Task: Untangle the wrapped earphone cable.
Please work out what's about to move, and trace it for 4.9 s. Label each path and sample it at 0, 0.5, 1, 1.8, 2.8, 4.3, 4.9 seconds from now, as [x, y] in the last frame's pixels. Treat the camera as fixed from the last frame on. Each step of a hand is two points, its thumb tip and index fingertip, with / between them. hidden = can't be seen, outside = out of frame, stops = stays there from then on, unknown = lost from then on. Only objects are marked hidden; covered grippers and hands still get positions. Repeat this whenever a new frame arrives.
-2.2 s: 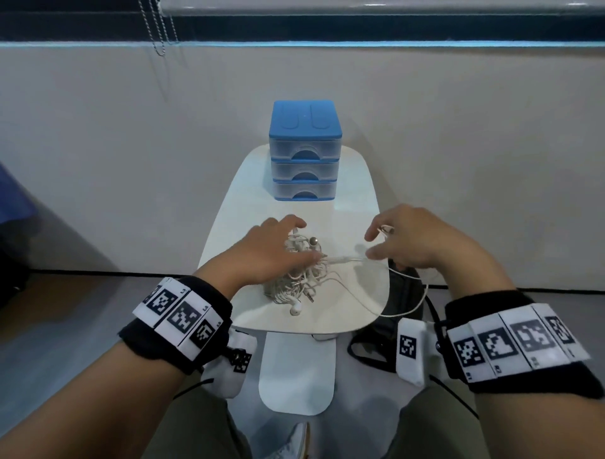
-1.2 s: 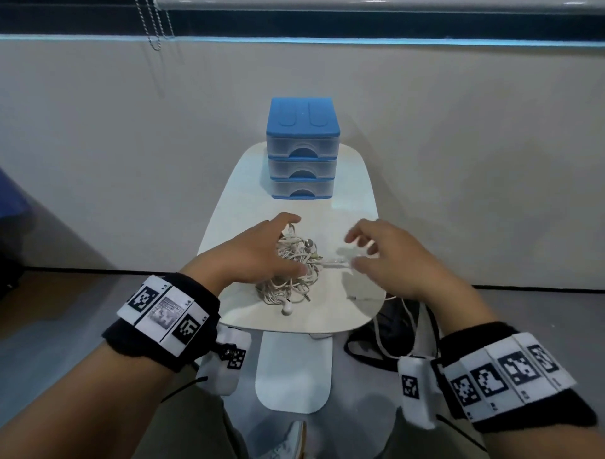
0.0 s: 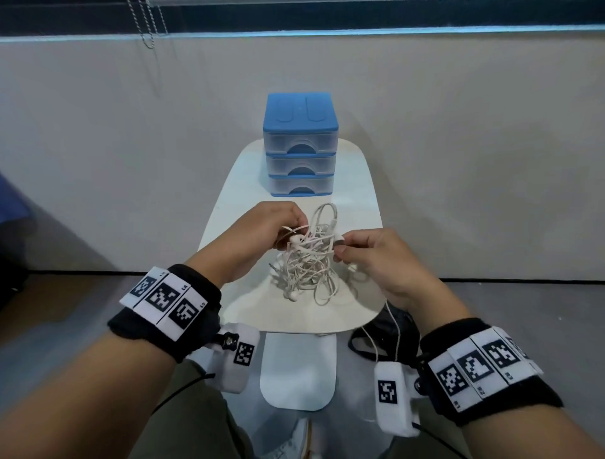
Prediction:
tangled white earphones: [308, 257] [316, 260] [318, 240] [316, 246] [322, 270] [306, 251] [314, 258]
left hand: [292, 225]/[305, 235] [306, 247]/[314, 246] [309, 225]/[324, 210] [301, 221]/[313, 211] [319, 247]/[318, 249] [300, 187]/[290, 180] [309, 199]/[314, 212]
right hand: [335, 252]/[333, 257] [333, 251]/[328, 249] [336, 236]/[341, 232] [336, 235]/[347, 223] [354, 240]/[349, 216] [317, 196]/[321, 217] [306, 190]/[302, 201]

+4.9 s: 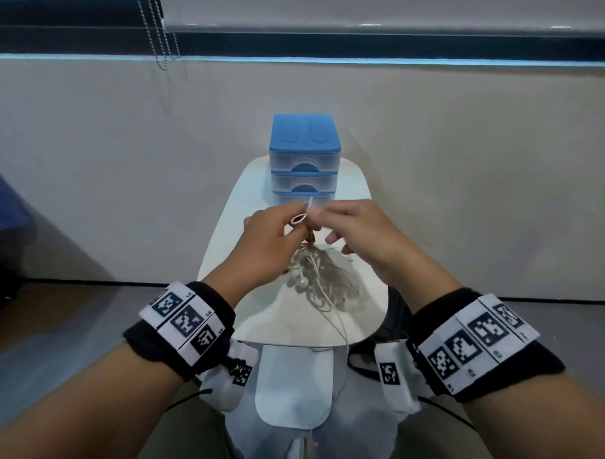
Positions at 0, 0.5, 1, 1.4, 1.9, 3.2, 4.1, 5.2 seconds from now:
tangled white earphones: [317, 273] [309, 284] [318, 289] [309, 284] [311, 282] [315, 286] [306, 271] [314, 283]
left hand: [314, 216]/[318, 229] [281, 138]/[293, 146] [314, 248]/[309, 259] [312, 197]/[306, 176] [293, 129]/[287, 113] [302, 265]/[301, 255] [292, 238]/[298, 238] [315, 259]/[311, 270]
right hand: [311, 207]/[307, 218] [296, 240]/[295, 255] [393, 106]/[376, 107] [324, 197]/[325, 220] [321, 182]/[316, 209] [327, 237]/[327, 249] [337, 257]/[342, 270] [331, 271]/[337, 279]

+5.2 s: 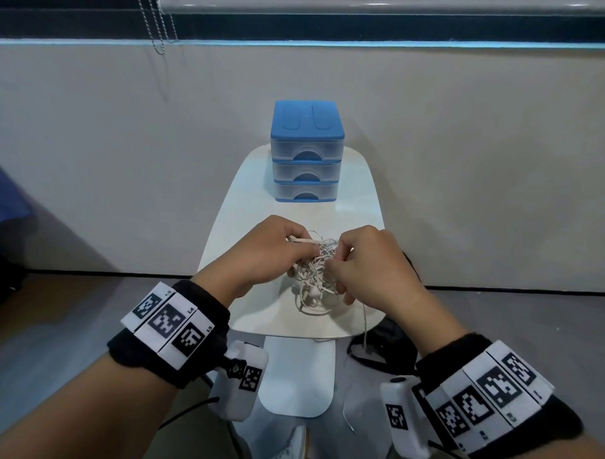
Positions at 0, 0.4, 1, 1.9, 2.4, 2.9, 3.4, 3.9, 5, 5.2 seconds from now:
tangled white earphones: [317, 274] [311, 272] [318, 261] [311, 257] [312, 263] [312, 262] [324, 269] [317, 267] [318, 270] [319, 275]
left hand: [317, 249]/[314, 260] [312, 247]/[310, 259] [313, 249]/[312, 261] [291, 266]/[296, 236] [299, 262]/[311, 248] [303, 271]/[307, 240] [312, 277]/[314, 251] [316, 279]/[315, 253] [296, 256]/[303, 244] [306, 259]/[312, 238]
right hand: [334, 262]/[340, 270] [328, 283]/[327, 277] [323, 252]/[314, 236] [308, 287]/[325, 290] [326, 274]/[334, 270] [313, 288]/[324, 290] [352, 267]/[360, 273] [321, 287]/[327, 283] [338, 285]/[341, 284] [312, 263]/[314, 245]

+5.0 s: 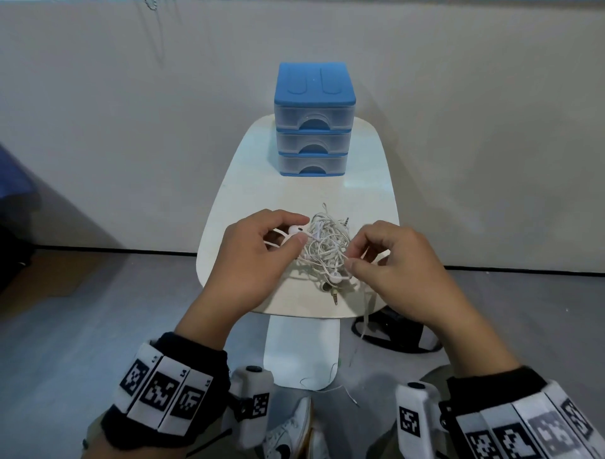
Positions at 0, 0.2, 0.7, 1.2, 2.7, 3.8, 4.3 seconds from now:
tangled white earphones: [326, 248] [327, 254] [328, 260] [333, 260] [333, 261] [337, 246] [337, 245]
left hand: [302, 234]/[310, 220] [313, 237]/[320, 214] [328, 246]/[313, 238] [323, 243]/[316, 248] [333, 235]/[331, 252] [347, 240]/[341, 240] [346, 264]/[344, 260]
right hand: [346, 265]/[350, 263] [319, 240]/[322, 221] [336, 241]/[336, 228] [340, 254]/[349, 240] [336, 255]/[352, 260] [344, 227]/[346, 228] [340, 220]/[344, 226]

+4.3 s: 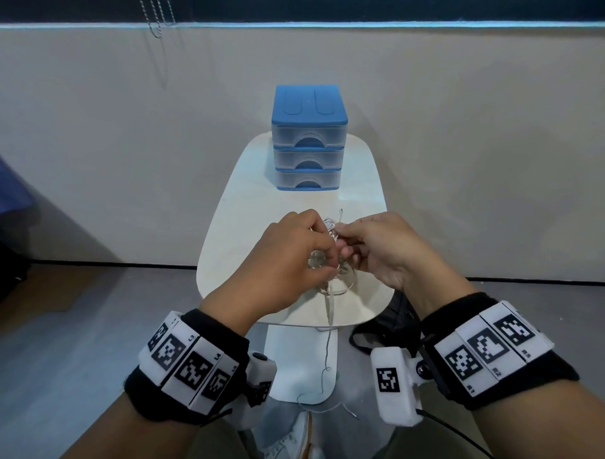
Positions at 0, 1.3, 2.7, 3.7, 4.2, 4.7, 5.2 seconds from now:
tangled white earphones: [331, 256] [330, 256] [329, 256] [325, 235] [317, 260] [325, 266] [325, 267]
left hand: [340, 273]/[337, 269] [339, 265]/[332, 225] [321, 224]/[309, 205] [315, 207]/[319, 218] [309, 224]/[303, 217] [308, 245]/[309, 222] [307, 234]/[311, 223]
right hand: [334, 231]/[337, 237] [336, 233]/[336, 236] [346, 233]/[349, 238] [332, 218]/[333, 223] [324, 245]/[324, 248] [328, 247]/[332, 253] [334, 251]/[336, 251]

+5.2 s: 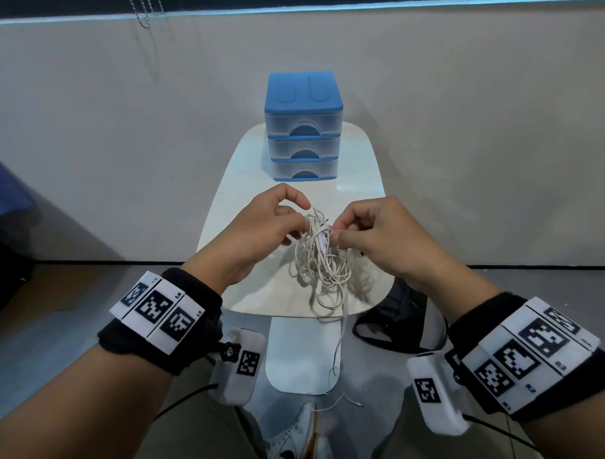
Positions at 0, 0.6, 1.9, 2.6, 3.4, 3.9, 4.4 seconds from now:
tangled white earphones: [323, 257] [320, 263] [310, 261] [304, 261] [307, 263] [307, 264] [317, 265]
left hand: [304, 224]/[308, 213] [309, 242]/[312, 232] [308, 224]/[301, 211] [297, 224]/[300, 206] [307, 234]/[311, 223] [312, 229]/[315, 232] [318, 253]/[313, 245]
right hand: [331, 241]/[334, 240] [329, 245]/[332, 250] [324, 255]/[329, 239] [318, 249]/[315, 241] [315, 250]/[322, 240] [322, 252]/[321, 234] [324, 255]/[331, 246]

